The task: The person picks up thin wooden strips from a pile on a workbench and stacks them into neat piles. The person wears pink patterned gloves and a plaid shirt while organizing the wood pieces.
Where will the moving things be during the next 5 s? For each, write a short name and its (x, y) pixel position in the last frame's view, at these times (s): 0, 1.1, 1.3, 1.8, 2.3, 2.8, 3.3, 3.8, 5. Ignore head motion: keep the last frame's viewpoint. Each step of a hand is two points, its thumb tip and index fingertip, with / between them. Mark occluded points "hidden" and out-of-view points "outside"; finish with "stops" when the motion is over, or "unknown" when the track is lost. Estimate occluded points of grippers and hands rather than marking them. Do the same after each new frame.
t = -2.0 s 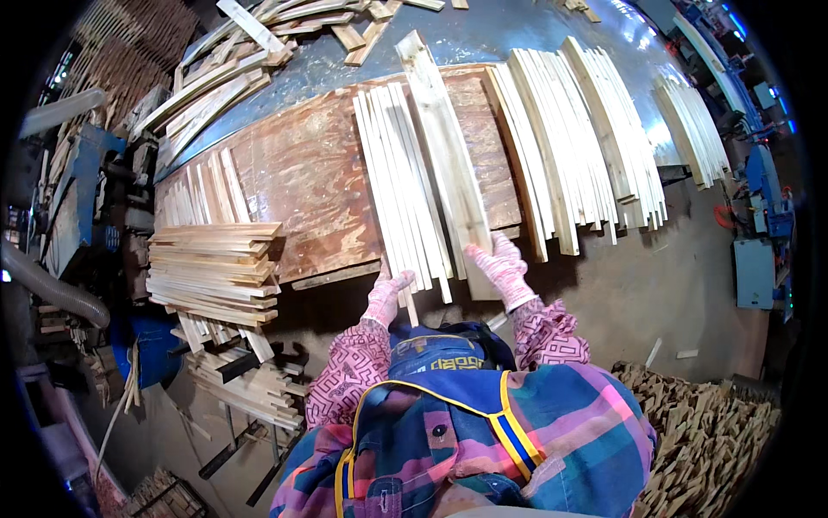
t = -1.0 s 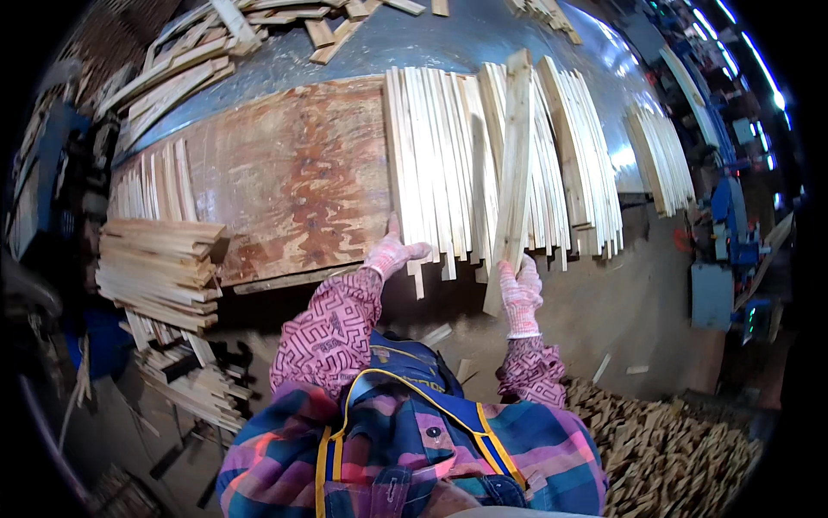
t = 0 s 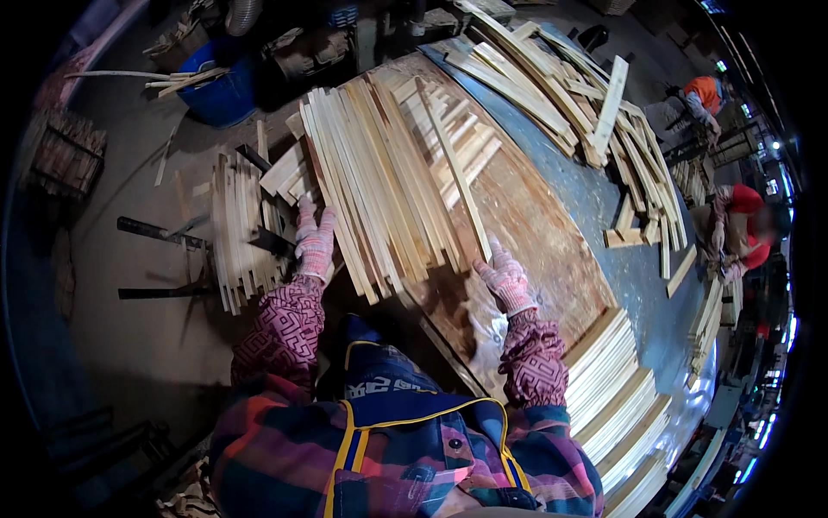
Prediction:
long wooden strip: (455, 171) (418, 168) stops
bunch of pale wooden strips: hidden (501, 83) (503, 88) (485, 118) (537, 229) (519, 249) (515, 240) (494, 235) (503, 242)
long wooden strip: hidden hidden hidden hidden (546, 262) (535, 319) hidden hidden hidden
left hand: (335, 212)/(306, 197) (425, 141)/(404, 108) (501, 132)/(488, 122) (507, 145)/(504, 150) (532, 271)/(511, 253) (510, 268)/(510, 272) (510, 294)/(489, 243) (492, 297)/(479, 244) (496, 301)/(489, 245)
right hand: (474, 266)/(490, 235) (533, 137)/(545, 122) (533, 131)/(541, 120) (576, 141)/(589, 127) (529, 297)/(521, 301) (541, 326)/(513, 328) (548, 253)/(549, 253) (610, 234)/(624, 236) (616, 258)/(627, 258)

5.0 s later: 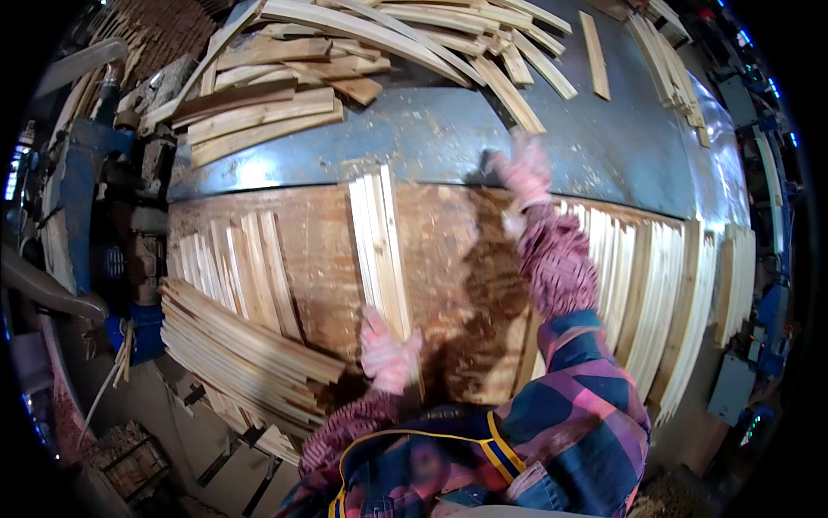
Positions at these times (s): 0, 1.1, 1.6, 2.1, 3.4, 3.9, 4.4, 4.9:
bunch of pale wooden strips: (383, 265) (409, 279) (409, 279) (409, 279) (399, 298) (431, 313) (434, 322) (446, 330)
flat wooden strip: hidden (286, 168) (278, 190) (297, 243) (379, 274) hidden hidden hidden
flat wooden strip: hidden (374, 86) (380, 80) (361, 121) (443, 308) hidden hidden hidden
left hand: (419, 336)/(363, 307) (390, 279)/(333, 254) (298, 215)/(306, 185) (337, 296)/(328, 273) (410, 318)/(356, 286) (391, 307)/(387, 296) (419, 350)/(391, 322) (444, 362)/(413, 327)
right hand: (503, 160)/(517, 141) (430, 198)/(449, 177) (465, 129)/(456, 93) (476, 122)/(454, 83) (461, 318)/(464, 283) (473, 313)/(472, 298) (446, 363)/(483, 327) (462, 363)/(487, 339)

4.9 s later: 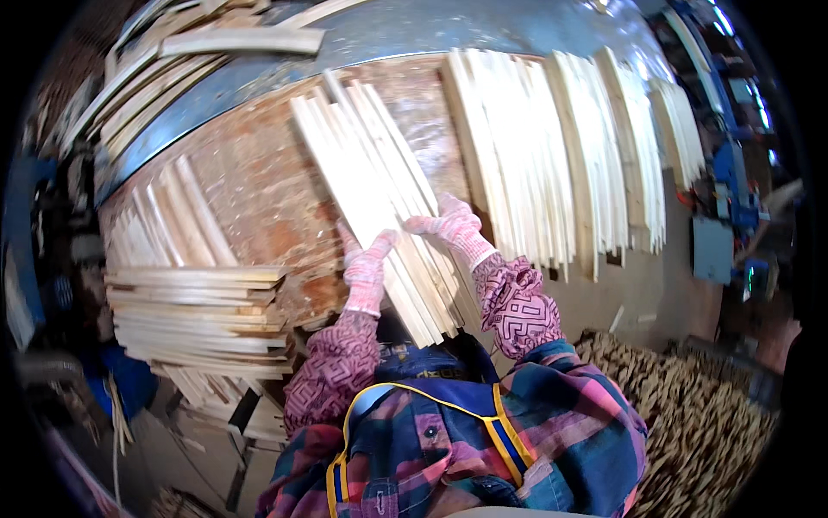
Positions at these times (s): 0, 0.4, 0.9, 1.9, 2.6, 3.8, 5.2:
bunch of pale wooden strips: (382, 201) (507, 164) (537, 159) (513, 67) stops
bunch of thin wooden strips: hidden hidden hidden (222, 80) (199, 140) (228, 183) (230, 167)
left hand: (392, 235)/(349, 214) (508, 200)/(448, 163) (545, 188)/(493, 160) (269, 112)/(264, 118) (213, 128)/(217, 128) (270, 178)/(272, 182) (266, 158)/(206, 176)
right hand: (411, 225)/(429, 198) (530, 190)/(550, 176) (560, 175)/(575, 155) (293, 110)/(284, 87) (212, 69)/(208, 51) (219, 113)/(210, 87) (213, 91)/(218, 83)

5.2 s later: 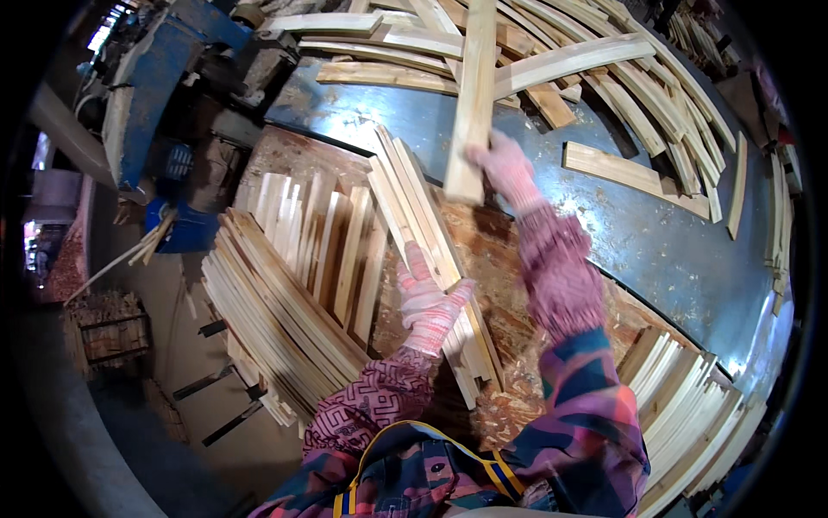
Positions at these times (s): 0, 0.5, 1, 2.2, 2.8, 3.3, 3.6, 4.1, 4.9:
bunch of thin wooden strips: (433, 259) (432, 243) (441, 260) (492, 303) (496, 301) (480, 324) (503, 356) (584, 336) (499, 388)
flat wooden strip: (474, 97) (439, 222) (453, 247) (489, 267) hidden hidden hidden hidden hidden
pale wooden strip: hidden hidden (516, 172) (511, 289) hidden hidden hidden hidden hidden
pale wooden strip: hidden hidden (617, 121) (617, 121) (517, 294) hidden hidden hidden hidden
tan wooden strip: (634, 176) (634, 176) (634, 176) (634, 176) (634, 176) (570, 314) (559, 369) hidden hidden
left hand: (470, 286)/(405, 243) (481, 293)/(412, 243) (476, 273)/(413, 229) (530, 330)/(493, 273) (534, 331)/(494, 272) (453, 262)/(406, 245) (481, 283)/(464, 246) (585, 465)/(605, 350) (414, 427)/(418, 413)
right hand: (476, 161)/(484, 147) (458, 74)/(473, 33) (573, 290)/(591, 247) (604, 246)/(616, 221) (611, 239)/(607, 211) (536, 241)/(545, 234) (537, 272)/(532, 243) (669, 302)/(709, 257) (527, 428)/(539, 409)

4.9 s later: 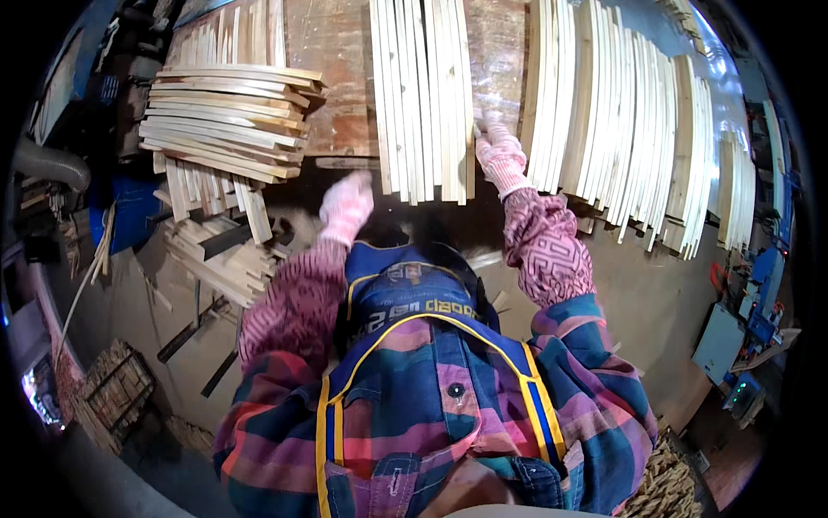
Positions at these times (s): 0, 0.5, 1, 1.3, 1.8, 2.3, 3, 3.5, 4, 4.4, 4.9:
bunch of thin wooden strips: (422, 91) (426, 83) (450, 58) (425, 84) (425, 81) (331, 114) stops
wide wooden strip: hidden hidden (386, 70) (356, 83) (362, 96) (355, 99) (204, 157) (207, 151) (207, 151) (207, 151) hidden
knotty wooden strip: hidden hidden hidden hidden (476, 77) (467, 66) (238, 16) (201, 31) (154, 202) (218, 292) (207, 280)
left hand: (365, 189)/(365, 177) (446, 234)/(436, 212) (411, 138)/(400, 120) (376, 142)/(368, 127) (373, 153)/(368, 137) (357, 148)/(357, 133) (213, 146)/(187, 166) (222, 162)/(201, 164) (235, 250)/(230, 225) (257, 309)/(250, 312) (251, 293)/(251, 294)
right hand: (484, 140)/(485, 119) (451, 138)/(469, 112) (417, 151)/(432, 121) (450, 129)/(474, 117) (459, 129)/(491, 101) (472, 124)/(470, 105) (308, 52)/(299, 26) (246, 51)/(247, 49) (217, 277)/(197, 251) (263, 296)/(263, 277) (252, 294)/(251, 274)

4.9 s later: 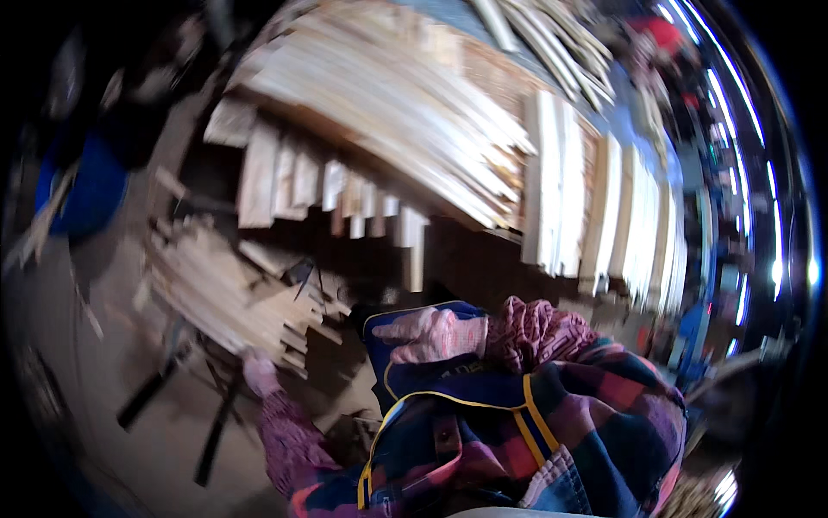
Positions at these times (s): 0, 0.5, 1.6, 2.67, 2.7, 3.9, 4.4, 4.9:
bunch of pale wooden strips: (636, 224) (636, 224) (636, 224) (615, 215) (615, 218) (636, 191) stops
bunch of thin wooden strips: (552, 181) (563, 184) (657, 224) (643, 237) (643, 240) (662, 215) stops
pale wooden strip: hidden hidden hidden hidden hidden (527, 15) (522, 19) (587, 124)
left hand: (268, 348)/(261, 348) (513, 241)/(506, 214) (645, 235)/(631, 198) (622, 247)/(598, 222) (622, 247)/(598, 222) (568, 162)/(545, 140) (564, 120)/(536, 98) (556, 117)/(540, 98)
right hand: (404, 355)/(386, 329) (576, 222)/(587, 220) (657, 242)/(651, 246) (653, 268)/(652, 271) (655, 268)/(653, 272) (550, 94)/(550, 81) (510, 49)/(514, 43) (575, 194)/(570, 180)

